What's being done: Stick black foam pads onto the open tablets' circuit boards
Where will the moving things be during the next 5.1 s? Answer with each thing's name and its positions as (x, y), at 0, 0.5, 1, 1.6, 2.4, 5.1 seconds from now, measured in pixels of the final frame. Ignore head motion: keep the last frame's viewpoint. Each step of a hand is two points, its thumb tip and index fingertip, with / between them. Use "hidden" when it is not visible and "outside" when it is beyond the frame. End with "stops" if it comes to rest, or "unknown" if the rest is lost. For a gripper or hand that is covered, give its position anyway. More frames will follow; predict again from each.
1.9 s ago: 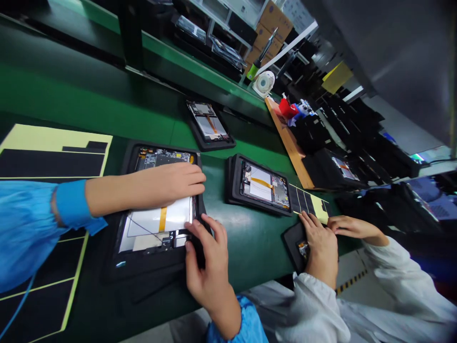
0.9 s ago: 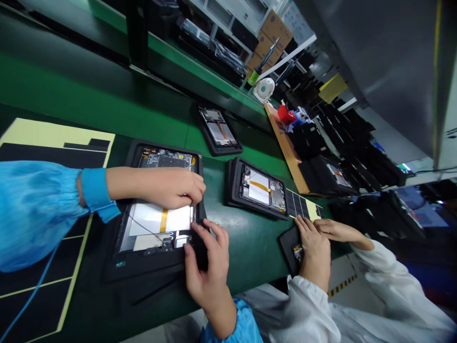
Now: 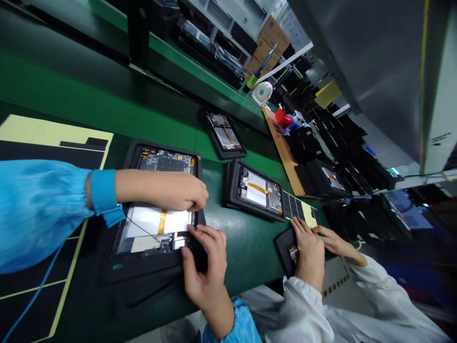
yellow backing sheet with black foam pads: (39, 243) (39, 243) (39, 243) (39, 243) (39, 243) (23, 272)
small black foam strip: (201, 217) (204, 216) (193, 196) (192, 193) (191, 193) hidden
left hand: (188, 203)/(185, 214) (191, 193)/(186, 200) (188, 184)/(189, 196) (188, 182)/(188, 195) (187, 179)/(189, 193) outside/(79, 296)
right hand: (190, 249)/(191, 233) (201, 219)/(203, 218) (190, 201)/(194, 199) (192, 198)/(193, 198) (181, 217)/(187, 197) unknown

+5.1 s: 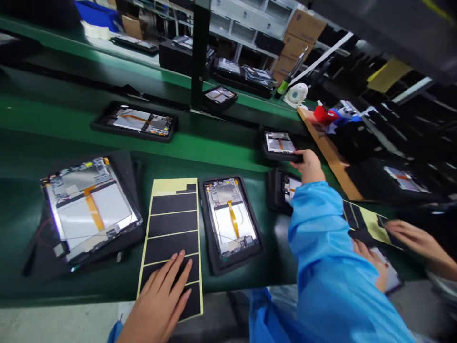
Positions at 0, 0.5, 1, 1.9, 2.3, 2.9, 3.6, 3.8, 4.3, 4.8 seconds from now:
yellow backing sheet with black foam pads: (172, 243) (169, 262) stops
small black foam strip: (191, 186) (191, 186) (191, 186) (191, 186) (196, 222) (194, 224) (197, 225) (216, 224) (209, 231) (222, 245)
left hand: (185, 290)/(193, 261) (185, 262)/(185, 233) (185, 269)/(181, 236) (181, 244)/(179, 221) (182, 244)/(179, 219) (182, 244)/(179, 220) (182, 243)/(181, 220) (183, 234)/(181, 214) (198, 243)/(208, 244) (219, 248)/(221, 257)

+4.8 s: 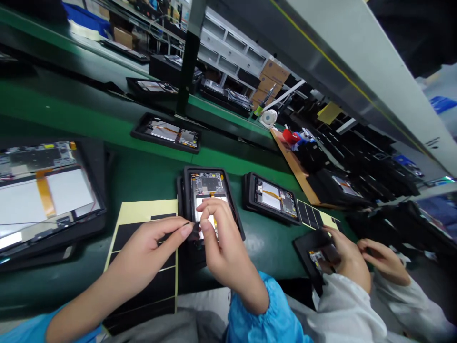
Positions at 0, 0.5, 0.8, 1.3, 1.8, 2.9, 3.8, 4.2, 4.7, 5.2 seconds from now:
small black foam strip: (196, 228) (249, 232) (257, 226) (253, 224) (245, 218) (244, 225) (249, 224) (262, 220) (246, 215) (250, 210)
small black foam strip: hidden (259, 221) (251, 216) (253, 213) hidden hidden hidden hidden hidden hidden
left hand: (193, 223)/(195, 237) (205, 231)/(221, 219) (219, 238)/(242, 234) (216, 229)/(235, 229) (214, 228)/(234, 226) (209, 242)/(229, 219) (224, 225)/(236, 212) (227, 224)/(241, 210) (222, 228)/(237, 213) (223, 227)/(240, 216)
right hand: (208, 217)/(202, 223) (240, 243)/(262, 226) (240, 244)/(253, 221) (246, 231)/(253, 217) (236, 231)/(237, 220) (231, 253)/(240, 231) (231, 254)/(242, 233) (250, 251)/(251, 238) (234, 247)/(241, 226) (241, 236)/(242, 223)

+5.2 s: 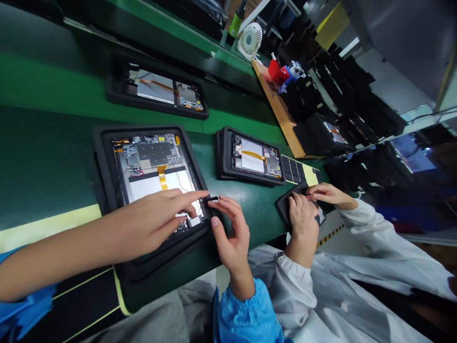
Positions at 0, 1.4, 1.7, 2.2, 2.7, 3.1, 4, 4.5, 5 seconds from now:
small black foam strip: (213, 199) (198, 212) (199, 213) (202, 213) (201, 215) (198, 218) hidden hidden hidden
left hand: (184, 214)/(209, 195) (191, 205)/(202, 183) (193, 205)/(206, 183) (203, 203)/(212, 179) (198, 204)/(211, 179) (195, 205)/(208, 180) (201, 205)/(212, 182) (202, 206)/(217, 188) (202, 202)/(214, 181)
right hand: (214, 218)/(214, 203) (214, 224)/(203, 216) (214, 224)/(203, 217) (211, 222)/(199, 213) (206, 224)/(198, 214) (207, 232)/(206, 211) (194, 241)/(191, 228) (195, 237)/(190, 231) (197, 235)/(191, 229)

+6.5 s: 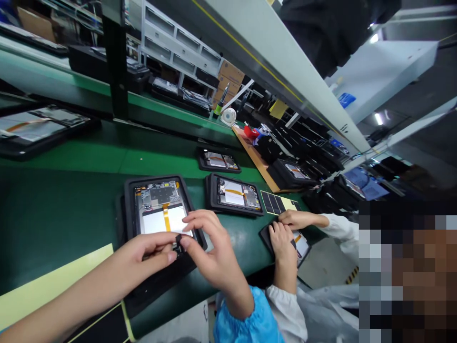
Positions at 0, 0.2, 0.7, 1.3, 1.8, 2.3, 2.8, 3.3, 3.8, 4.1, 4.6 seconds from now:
yellow backing sheet with black foam pads: (61, 310) (61, 310) (65, 342) (60, 266) (69, 252) stops
small black foam strip: (179, 244) (181, 242) (224, 213) (206, 198) (215, 207) (195, 228) (192, 227) (191, 224) (196, 213) (195, 219) (198, 219)
left hand: (182, 249)/(185, 253) (186, 246)/(187, 253) (80, 315)/(102, 270) (88, 207)/(98, 185) (194, 225)/(194, 232) (191, 212)/(189, 219) (186, 207)/(186, 214) (186, 207)/(185, 214) (177, 206)/(182, 214) (184, 216)/(191, 225) (184, 216)/(187, 227)
right hand: (183, 238)/(181, 236) (185, 234)/(185, 238) (221, 231)/(224, 219) (200, 212)/(206, 197) (208, 217)/(215, 205) (196, 242)/(195, 225) (195, 246)/(193, 227) (189, 250)/(186, 226) (194, 237)/(197, 216) (193, 241)/(196, 220) (196, 239)/(201, 221)

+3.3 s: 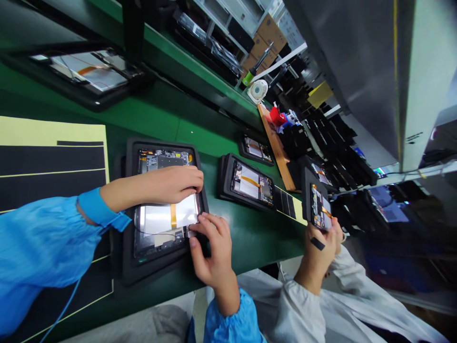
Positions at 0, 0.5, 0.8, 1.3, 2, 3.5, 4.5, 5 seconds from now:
small black foam strip: (201, 212) (208, 199) (205, 206) (208, 205) (202, 205) (227, 214) (210, 208) (221, 212)
left hand: (197, 188)/(195, 196) (187, 185)/(191, 195) (193, 198)/(199, 210) (193, 198)/(194, 211) (192, 193)/(193, 205) (192, 204)/(196, 219) (188, 193)/(194, 207) (190, 203)/(195, 218)
right hand: (194, 239)/(196, 215) (201, 225)/(209, 203) (199, 229)/(207, 208) (202, 228)/(212, 209) (198, 230)/(204, 211) (241, 215)/(234, 214) (216, 207)/(215, 209) (232, 207)/(228, 211)

